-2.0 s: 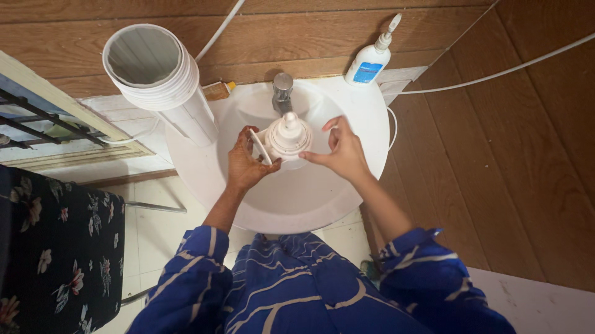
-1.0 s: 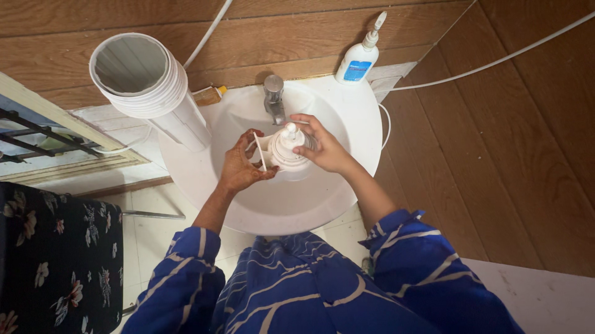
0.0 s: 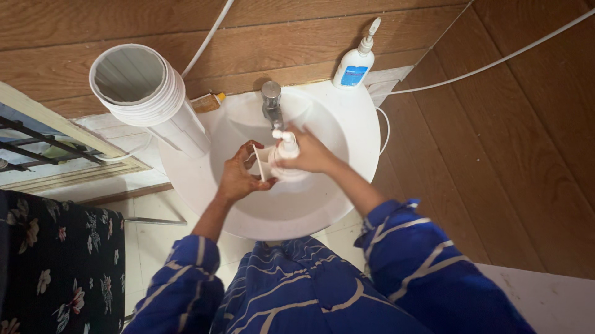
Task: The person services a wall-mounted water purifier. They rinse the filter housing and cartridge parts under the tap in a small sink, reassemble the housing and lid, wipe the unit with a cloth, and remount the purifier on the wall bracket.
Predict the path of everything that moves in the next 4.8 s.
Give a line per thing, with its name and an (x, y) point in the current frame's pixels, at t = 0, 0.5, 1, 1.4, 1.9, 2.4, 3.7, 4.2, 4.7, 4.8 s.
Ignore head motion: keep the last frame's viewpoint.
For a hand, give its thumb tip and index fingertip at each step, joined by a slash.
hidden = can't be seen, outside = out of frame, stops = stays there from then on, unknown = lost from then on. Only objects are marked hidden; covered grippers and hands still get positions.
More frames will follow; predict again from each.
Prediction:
white filter lid with mounting bracket: (286, 159) (288, 153) (288, 159) (293, 146) (211, 43) (171, 52) (185, 80) (185, 69) (193, 72) (193, 70)
white cylindrical filter housing: (161, 112) (161, 112) (161, 112) (161, 112) (161, 112) (161, 112) (213, 142) (205, 134) (213, 144) (214, 146)
left hand: (277, 183)/(264, 146) (281, 176)/(261, 147) (277, 181)/(262, 147) (286, 170)/(264, 137) (212, 99)/(134, 30) (171, 75)/(84, 28) (217, 125)/(207, 94) (231, 94)/(182, 80) (227, 121)/(200, 83) (226, 121)/(189, 78)
right hand: (277, 168)/(278, 147) (276, 155)/(282, 140) (279, 158)/(283, 150) (283, 147)/(287, 131) (227, 84)/(194, 5) (183, 74)/(146, 23) (216, 109)/(161, 35) (177, 98)/(199, 31) (205, 26)/outside (208, 35)/(209, 8)

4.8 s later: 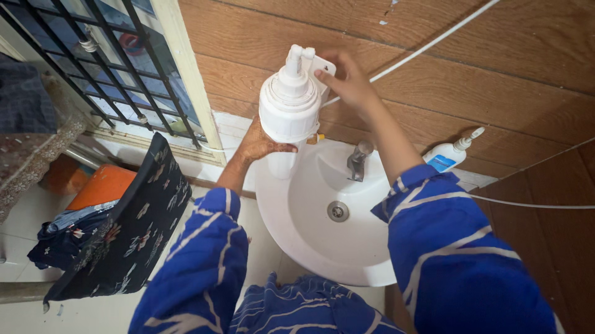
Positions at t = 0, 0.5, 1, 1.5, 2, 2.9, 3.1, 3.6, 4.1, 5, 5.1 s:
white filter lid with mounting bracket: (291, 98) (289, 98) (287, 105) (284, 109) (291, 115) (287, 129) (290, 115) (297, 112) (289, 109) (281, 117) (284, 118)
white cylindrical filter housing: (284, 156) (284, 155) (284, 160) (284, 164) (288, 164) (289, 170) (288, 165) (289, 169) (292, 168) (285, 175) (286, 175)
left hand: (297, 152)/(283, 104) (297, 144)/(238, 96) (287, 151)/(238, 92) (292, 155)/(273, 112) (299, 151)/(281, 111) (275, 133)/(271, 112) (287, 138)/(277, 112) (303, 158)/(283, 116) (309, 149)/(278, 111) (289, 161)/(277, 117) (294, 161)/(282, 118)
right hand: (318, 75)/(328, 56) (325, 96)/(324, 82) (330, 103)/(313, 102) (292, 122)/(287, 84) (269, 101)/(260, 91) (259, 132)/(264, 122) (241, 109)/(250, 104) (302, 58)/(296, 60) (304, 77)/(317, 72) (318, 130)/(311, 83) (314, 130)/(314, 89)

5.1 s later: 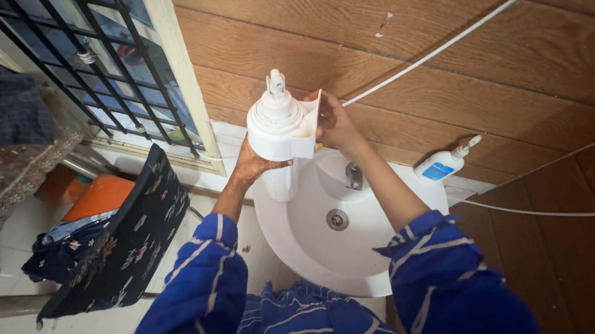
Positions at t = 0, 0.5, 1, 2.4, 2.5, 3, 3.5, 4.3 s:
white filter lid with mounting bracket: (280, 121) (280, 118) (288, 112) (287, 124) (302, 105) (537, 87) outside outside
white cylindrical filter housing: (281, 177) (284, 176) (283, 174) (283, 180) (296, 168) (427, 162) outside (436, 111)
left hand: (292, 165)/(278, 121) (298, 144)/(262, 122) (298, 165)/(254, 119) (271, 140)/(277, 128) (291, 130)/(282, 113) (512, 196)/(448, 102) outside (464, 89)/(457, 27)
right hand: (311, 132)/(311, 91) (280, 138)/(319, 113) (283, 136)/(327, 104) (320, 141)/(343, 93) (324, 160)/(366, 105) (438, 157)/(489, 144) (589, 198)/outside (475, 93)/(495, 59)

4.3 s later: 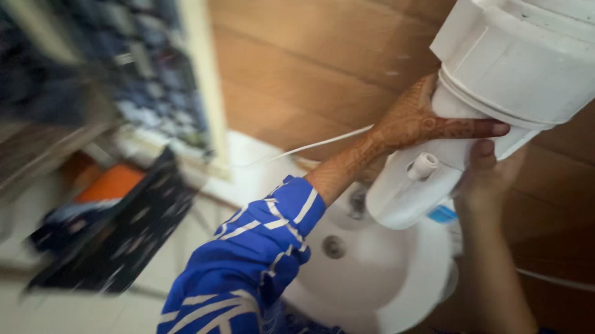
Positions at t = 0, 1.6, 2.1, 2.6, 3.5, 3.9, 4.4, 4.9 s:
white filter lid with mounting bracket: (522, 51) (368, 161) (318, 149) (397, 191) (555, 205) (423, 156) (489, 172) (497, 169)
white cylindrical filter housing: (442, 158) (326, 237) (275, 218) (308, 252) (436, 264) (390, 221) (414, 241) (409, 249)
dark grey checked cloth: (35, 83) (23, 75) (34, 85) (82, 128) (350, 314) (332, 326) (345, 301) (330, 330)
left hand: (472, 140)/(472, 75) outside/(9, 45) unknown
right hand: (485, 145)/(510, 113) (346, 237)/(379, 225) (289, 207)/(329, 187) (335, 251)/(363, 218) (482, 285)/(529, 255) (418, 218)/(426, 221) (449, 260)/(451, 233) (465, 268)/(456, 242)

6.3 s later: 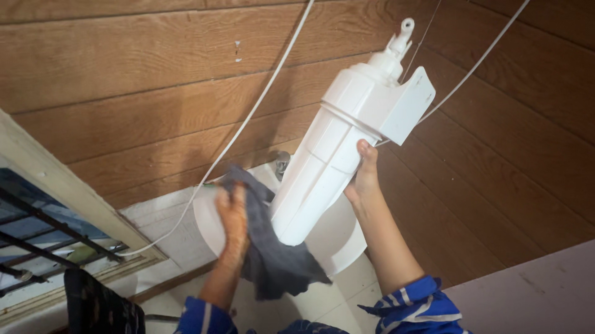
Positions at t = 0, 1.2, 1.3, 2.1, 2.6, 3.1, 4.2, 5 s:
white filter lid with mounting bracket: (377, 93) (292, 122) (286, 124) (232, 152) (230, 155) (259, 113) (311, 92) (268, 111)
white cylindrical filter housing: (321, 174) (293, 202) (292, 203) (240, 222) (260, 222) (250, 178) (276, 158) (277, 185)
dark grey checked cloth: (270, 246) (263, 185) (262, 182) (209, 229) (216, 224) (225, 210) (204, 275) (263, 247)
left hand: (248, 180)/(255, 185) (288, 162)/(273, 150) (289, 173)/(272, 161) (192, 167)/(188, 159) (217, 138)/(192, 119) (243, 186)/(216, 175) (174, 233)/(170, 213) (264, 177)/(246, 151)
right hand: (361, 144)/(345, 134) (287, 164)/(314, 139) (280, 166)/(312, 147) (224, 182)/(253, 134) (222, 193)/(247, 135) (241, 140)/(287, 104) (291, 110)/(338, 88) (258, 135)/(303, 91)

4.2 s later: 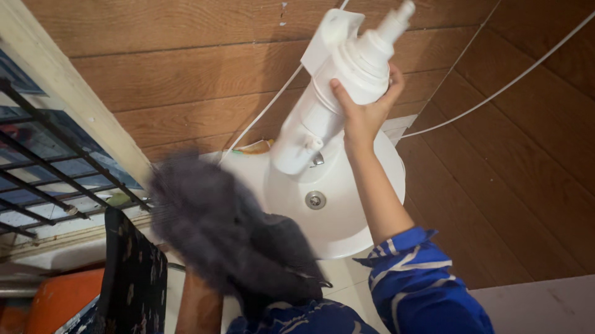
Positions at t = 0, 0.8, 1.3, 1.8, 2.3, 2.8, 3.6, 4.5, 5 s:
white filter lid with mounting bracket: (355, 63) (309, 78) (308, 70) (361, 64) (436, 8) outside outside outside outside
white cylindrical filter housing: (309, 130) (308, 156) (309, 157) (342, 156) (407, 132) (500, 44) outside outside outside
dark grey checked cloth: (228, 232) (283, 218) (180, 248) hidden hidden hidden hidden hidden hidden
left hand: (204, 188)/(202, 170) (293, 150)/(278, 121) (111, 195)/(24, 202) (316, 184)/(266, 101) (417, 128)/(386, 54) (541, 48)/outside outside outside outside
right hand: (332, 81)/(385, 62) (296, 102)/(348, 60) (296, 96)/(355, 47) (347, 84)/(420, 43) (431, 79)/(512, 17) outside outside outside outside

